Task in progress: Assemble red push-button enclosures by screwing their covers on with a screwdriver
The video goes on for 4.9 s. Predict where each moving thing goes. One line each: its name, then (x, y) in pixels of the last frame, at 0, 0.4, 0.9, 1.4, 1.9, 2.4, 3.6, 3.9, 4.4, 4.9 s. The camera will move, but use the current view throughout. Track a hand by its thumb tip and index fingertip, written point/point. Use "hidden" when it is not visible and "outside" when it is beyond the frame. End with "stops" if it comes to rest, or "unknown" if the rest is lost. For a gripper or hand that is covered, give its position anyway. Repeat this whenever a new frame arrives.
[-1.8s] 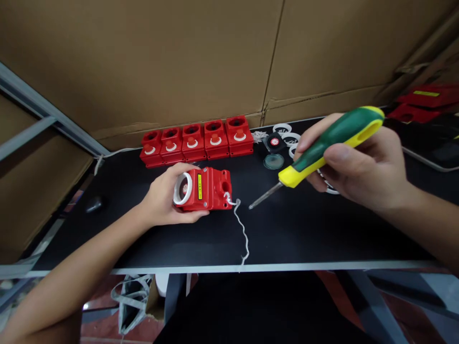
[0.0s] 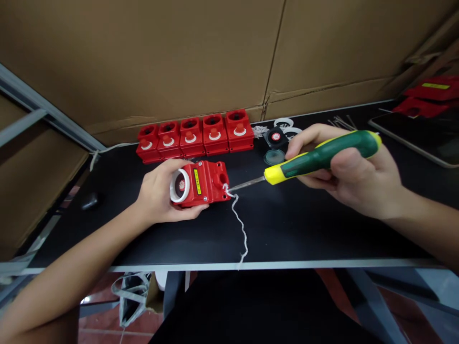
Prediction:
green and yellow screwdriver: (303, 163) (292, 162) (284, 159) (283, 161) (282, 162) (281, 162) (272, 162) (274, 162) stops
left hand: (204, 204)/(191, 167) (203, 202)/(190, 164) (205, 200)/(191, 164) (205, 199)/(193, 164) (204, 199)/(192, 163) (202, 199)/(193, 164) (202, 197)/(188, 159) stops
right hand: (328, 153)/(294, 163) (297, 164)/(299, 148) (307, 153)/(295, 136) (297, 143)/(291, 139) (299, 134)/(291, 148) (302, 128)/(287, 148) (288, 147)/(285, 142) (284, 153)/(287, 137) (285, 149)/(287, 140) (283, 146)/(282, 143)

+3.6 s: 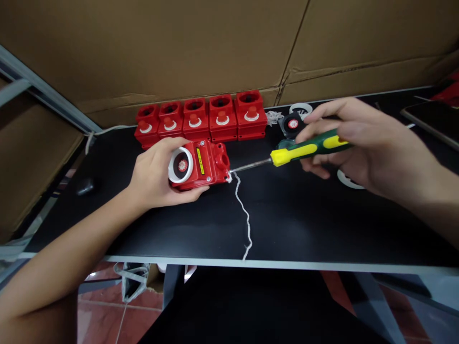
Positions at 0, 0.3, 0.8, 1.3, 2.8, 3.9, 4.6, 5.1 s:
red push-button enclosure with white ring: (199, 164) (199, 165) (198, 165) (199, 166) (196, 165) (188, 166) stops
green and yellow screwdriver: (294, 152) (295, 151) (297, 150) (296, 150) (296, 156) (274, 178) stops
white string: (247, 214) (247, 214) (247, 214) (247, 214) (240, 202) (240, 205) (240, 205) (237, 209)
small silver screw: hidden hidden hidden hidden (234, 177) (221, 202) stops
left hand: (204, 188)/(191, 145) (206, 190)/(192, 144) (203, 188)/(191, 144) (205, 188)/(191, 144) (201, 185)/(195, 143) (212, 203)/(220, 202) (210, 198)/(207, 205) (218, 204)/(218, 196)
right hand: (315, 135)/(308, 129) (308, 142)/(311, 123) (308, 137)/(309, 127) (306, 133)/(302, 130) (293, 133)/(295, 140) (271, 155)/(275, 165) stops

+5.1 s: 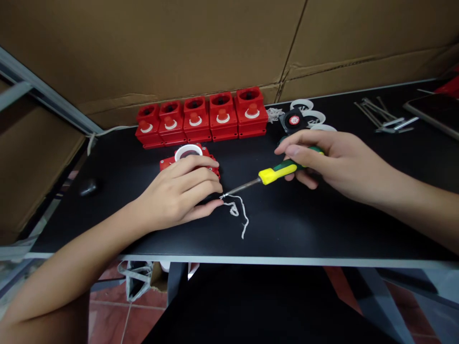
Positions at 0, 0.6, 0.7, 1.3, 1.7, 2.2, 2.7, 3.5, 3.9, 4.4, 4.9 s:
red push-button enclosure with white ring: (190, 159) (190, 159) (190, 159) (190, 159) (190, 159) (190, 159) (190, 159) (190, 159) (190, 159) (190, 159) (196, 167)
green and yellow screwdriver: (277, 172) (274, 154) (269, 158) (258, 178) stops
white string: (239, 206) (238, 206) (238, 205) (240, 214) (240, 210) (237, 206) (237, 206) (246, 215) (325, 54) hidden hidden
small silver screw: (221, 198) (220, 195) (220, 195) (240, 210) (241, 213) (318, 153) (314, 169) (316, 171) (316, 171) (316, 171) hidden
left hand: (221, 201)/(220, 194) (215, 196)/(214, 199) (214, 196)/(214, 198) (232, 210)/(235, 208) (234, 213)/(236, 218) (221, 215)/(224, 215) (220, 211)/(223, 206) (201, 193)/(215, 190) (198, 187)/(213, 180) (190, 174)/(199, 178) (198, 184)/(190, 163)
right hand: (276, 150)/(278, 161) (282, 146)/(280, 149) (278, 156)/(273, 153) (243, 214)/(247, 209) (242, 216)/(246, 216) (323, 158)/(325, 160) (315, 170)/(322, 170) (259, 223)/(264, 228) (315, 44)/(346, 57) (313, 30)/(316, 61) (281, 190)/(289, 180)

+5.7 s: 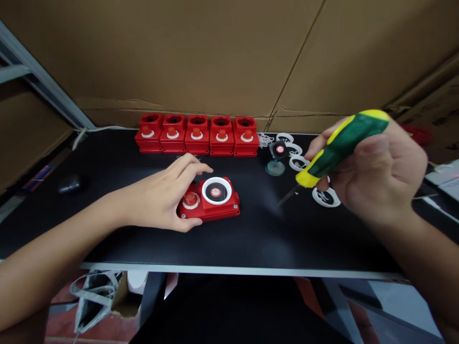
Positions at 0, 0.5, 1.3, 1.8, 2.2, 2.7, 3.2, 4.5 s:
red push-button enclosure with white ring: (209, 200) (222, 209) (232, 220) (232, 220) (234, 222) (240, 221) (239, 213) (242, 223)
green and yellow screwdriver: (328, 159) (339, 165) (351, 170) (324, 169) (328, 171) (329, 171) (323, 157) (332, 171)
left hand: (197, 220)/(210, 177) (194, 222)/(207, 183) (203, 229)/(215, 197) (202, 232)/(215, 197) (206, 235)/(219, 195) (206, 238)/(217, 198) (211, 231)/(212, 195) (212, 236)/(220, 201)
right hand: (357, 138)/(328, 140) (353, 144)/(344, 132) (339, 174)/(354, 131) (289, 197)/(301, 164) (289, 206)/(303, 176) (293, 204)/(307, 179) (281, 189)/(294, 163) (291, 209)/(296, 187)

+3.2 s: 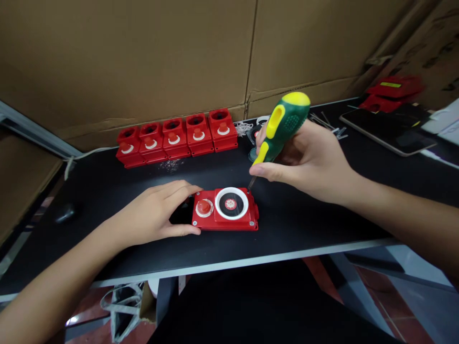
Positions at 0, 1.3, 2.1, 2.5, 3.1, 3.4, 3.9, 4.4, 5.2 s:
red push-button enclosure with white ring: (225, 209) (230, 218) (229, 217) (228, 212) stops
green and yellow screwdriver: (275, 141) (285, 154) (273, 152) (276, 142) (278, 144) (269, 144) (255, 145) (273, 142) (256, 147)
left hand: (201, 232)/(200, 196) (203, 237)/(207, 201) (204, 241)/(210, 199) (203, 236)/(200, 202) (202, 232)/(198, 199) stops
right hand: (243, 182)/(259, 151) (257, 200)/(263, 175) (259, 187)/(250, 166) (251, 180)/(251, 157) (246, 186)/(260, 154) (251, 181)/(262, 153) (253, 165)/(235, 155) (246, 186)/(251, 161) (256, 167)/(231, 150)

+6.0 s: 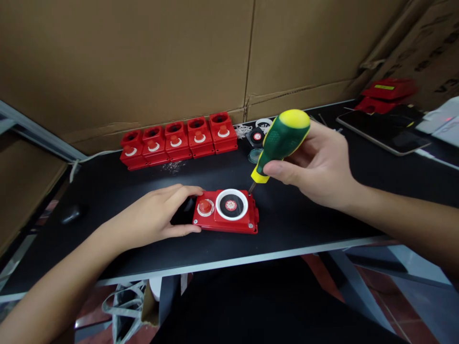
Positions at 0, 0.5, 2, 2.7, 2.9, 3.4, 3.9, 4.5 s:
green and yellow screwdriver: (275, 149) (271, 144) (280, 154) (281, 149) (275, 146) (259, 139) (279, 148) (285, 156)
right hand: (251, 178)/(269, 158) (257, 168)/(260, 153) (248, 202)/(259, 174) (247, 190)/(251, 183) (245, 195)/(251, 172) (250, 186)/(237, 159) (246, 195)/(251, 167) (251, 198)/(253, 179)

